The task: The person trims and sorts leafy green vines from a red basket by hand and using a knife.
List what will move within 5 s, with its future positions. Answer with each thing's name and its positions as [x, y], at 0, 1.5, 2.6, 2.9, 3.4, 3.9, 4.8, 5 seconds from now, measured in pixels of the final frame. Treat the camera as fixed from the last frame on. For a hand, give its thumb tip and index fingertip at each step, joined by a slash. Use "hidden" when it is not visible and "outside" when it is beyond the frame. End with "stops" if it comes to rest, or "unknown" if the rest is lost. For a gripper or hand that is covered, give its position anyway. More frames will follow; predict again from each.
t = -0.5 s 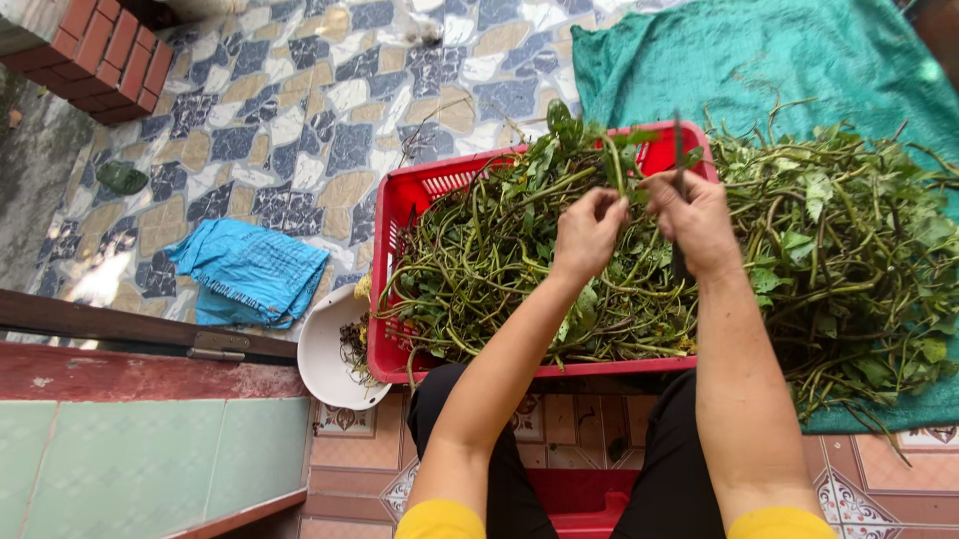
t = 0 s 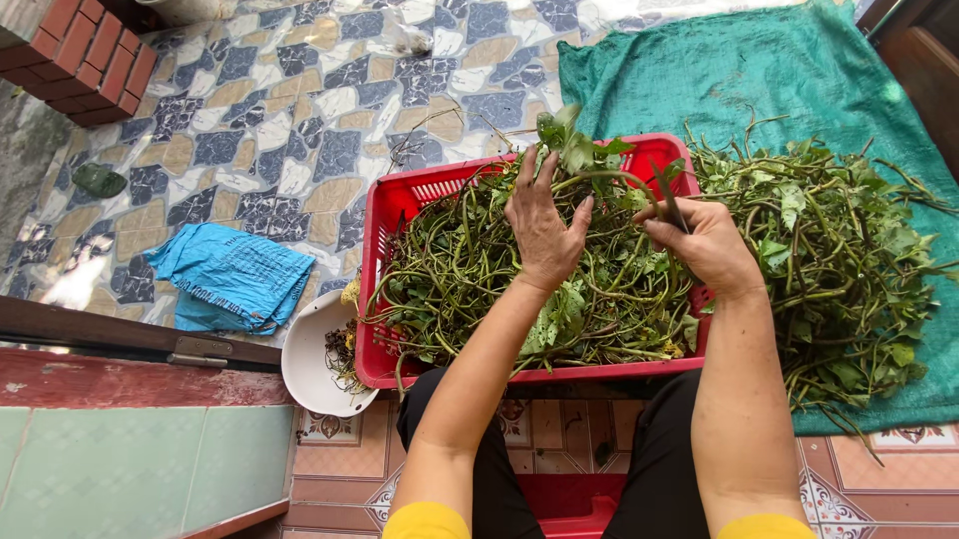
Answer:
dark-handled knife: [671, 205] [828, 192] [690, 177] [700, 175] [671, 188] [642, 201] [598, 191] [633, 169]
leafy green vine: [626, 180] [747, 172] hidden hidden hidden hidden hidden hidden
thick-stemmed leafy green vine: hidden hidden [559, 155] [567, 101] [572, 192] [567, 189] [604, 216] [594, 202]
left hand: [588, 201]/[554, 158] [571, 202]/[547, 168] [525, 57]/[539, 70] [514, 65]/[523, 53] [525, 182]/[534, 177] [554, 207]/[561, 206] [608, 246]/[614, 244] [597, 240]/[607, 237]
right hand: [646, 228]/[638, 220] [784, 165]/[806, 160] [666, 182]/[662, 175] [673, 176]/[666, 170] [601, 213]/[606, 173] [652, 182]/[620, 179] [607, 194]/[603, 180] [635, 181]/[629, 166]

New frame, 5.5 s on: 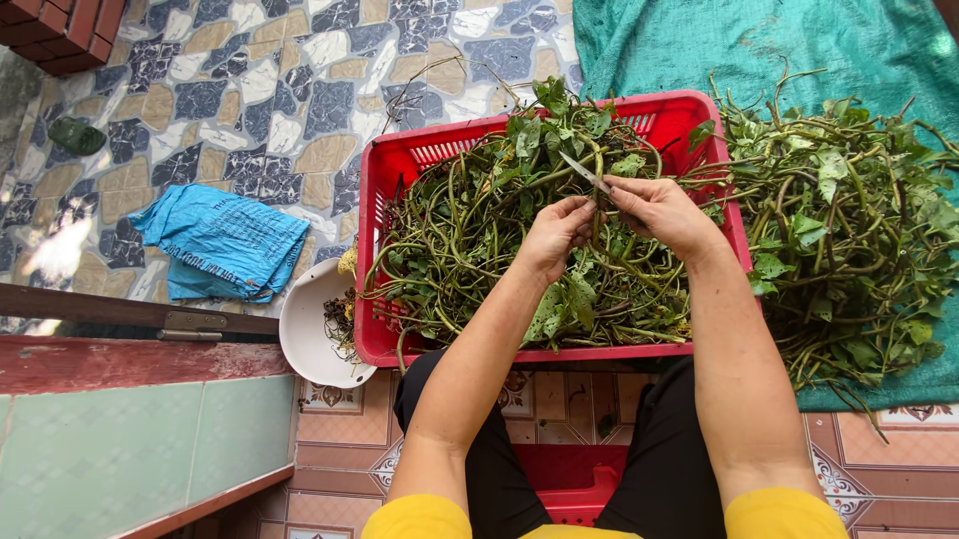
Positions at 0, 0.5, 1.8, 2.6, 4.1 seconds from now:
dark-handled knife: [598, 183] [617, 180] [731, 116] [698, 164] [598, 192]
thick-stemmed leafy green vine: [596, 174] [588, 176] [707, 161] [618, 184] [584, 220]
left hand: [592, 204]/[598, 202] [537, 168]/[549, 161] [662, 218]/[661, 206] [588, 211]/[568, 165] [565, 187]/[577, 198]
right hand: [615, 190]/[597, 181] [623, 192]/[640, 139] [729, 125]/[749, 130] [655, 175]/[704, 161] [609, 204]/[615, 179]

